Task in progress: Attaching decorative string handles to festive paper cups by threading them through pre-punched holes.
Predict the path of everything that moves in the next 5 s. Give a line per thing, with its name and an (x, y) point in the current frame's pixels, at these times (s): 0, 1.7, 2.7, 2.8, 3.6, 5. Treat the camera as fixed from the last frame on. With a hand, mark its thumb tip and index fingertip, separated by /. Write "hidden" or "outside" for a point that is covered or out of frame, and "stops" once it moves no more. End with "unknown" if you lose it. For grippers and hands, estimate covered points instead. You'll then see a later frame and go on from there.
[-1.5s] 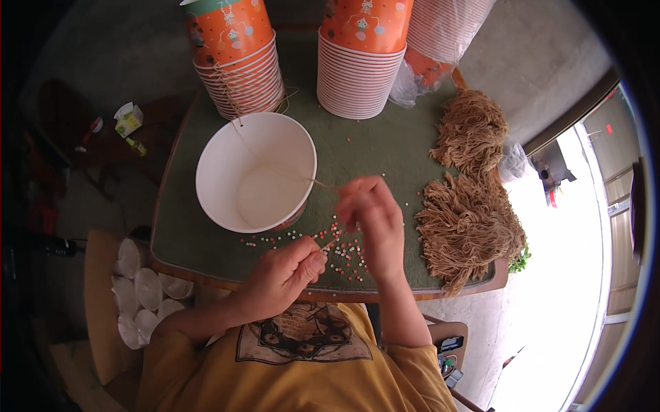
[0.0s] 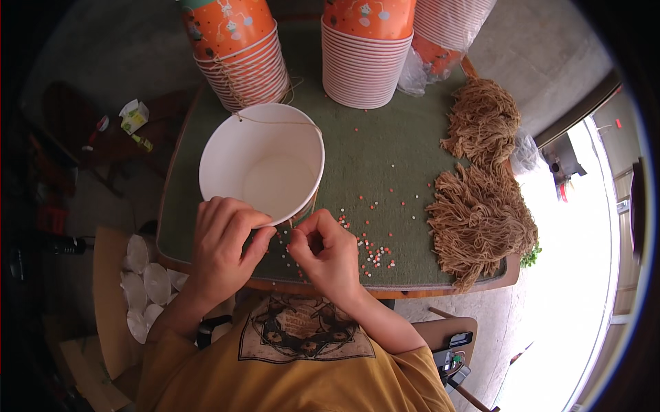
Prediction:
brown twine string: (321, 154) (318, 161) (322, 157) (315, 146) (297, 178) (302, 177)
left hand: (267, 230)/(264, 221) (274, 232)/(272, 223) (277, 188)/(275, 188) (283, 189)/(282, 189) (308, 193)/(312, 191) (304, 194)/(316, 188)
right hand: (294, 236)/(304, 237) (297, 221)/(304, 229) (312, 214)/(320, 203) (297, 210)/(303, 198) (329, 208)/(320, 196) (322, 223)/(309, 201)

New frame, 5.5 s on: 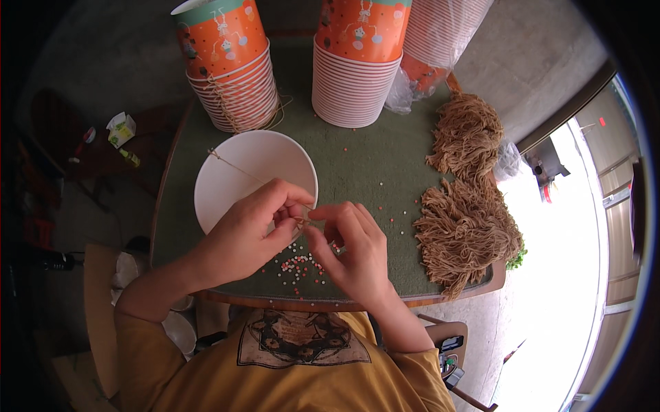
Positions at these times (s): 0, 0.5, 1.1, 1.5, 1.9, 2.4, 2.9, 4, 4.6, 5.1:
brown twine string: (297, 203) (300, 203) (298, 209) (301, 209) (302, 208) (298, 204) (296, 205) (299, 222) stops
left hand: (292, 225)/(307, 204) (289, 225)/(297, 216) (290, 225)/(288, 218) (299, 228)/(298, 210) (300, 231)/(303, 204) (289, 230)/(291, 223) (289, 230)/(294, 227) (279, 278)/(273, 265) (271, 261)/(277, 257) (275, 258)/(284, 256)
right hand: (313, 230)/(320, 223) (306, 227)/(313, 226) (302, 236)/(312, 232) (309, 230)/(320, 223) (316, 231)/(316, 226) (312, 240)/(317, 234) (305, 248)/(306, 243) (296, 279)/(291, 268) stops

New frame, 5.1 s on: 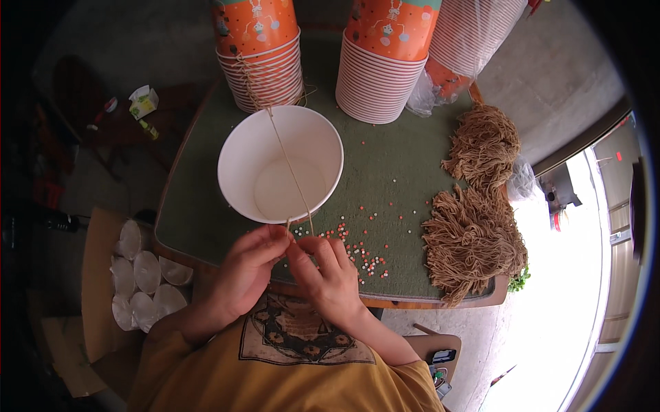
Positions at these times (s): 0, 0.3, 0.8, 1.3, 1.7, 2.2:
orange paper cup with white inside: (280, 166) (290, 157) (286, 160) (290, 157) (278, 155) outside
brown twine string: (304, 202) (298, 214) (298, 205) (312, 207) hidden hidden
left hand: (279, 236)/(289, 235) (270, 217)/(279, 218) (270, 224)/(278, 226) (258, 227)/(266, 218) (229, 202)/(212, 147) (222, 21)/outside
right hand: (300, 264)/(290, 246) (293, 273)/(279, 255) (295, 270)/(277, 249) (311, 257)/(292, 234) (336, 125)/(339, 128) outside

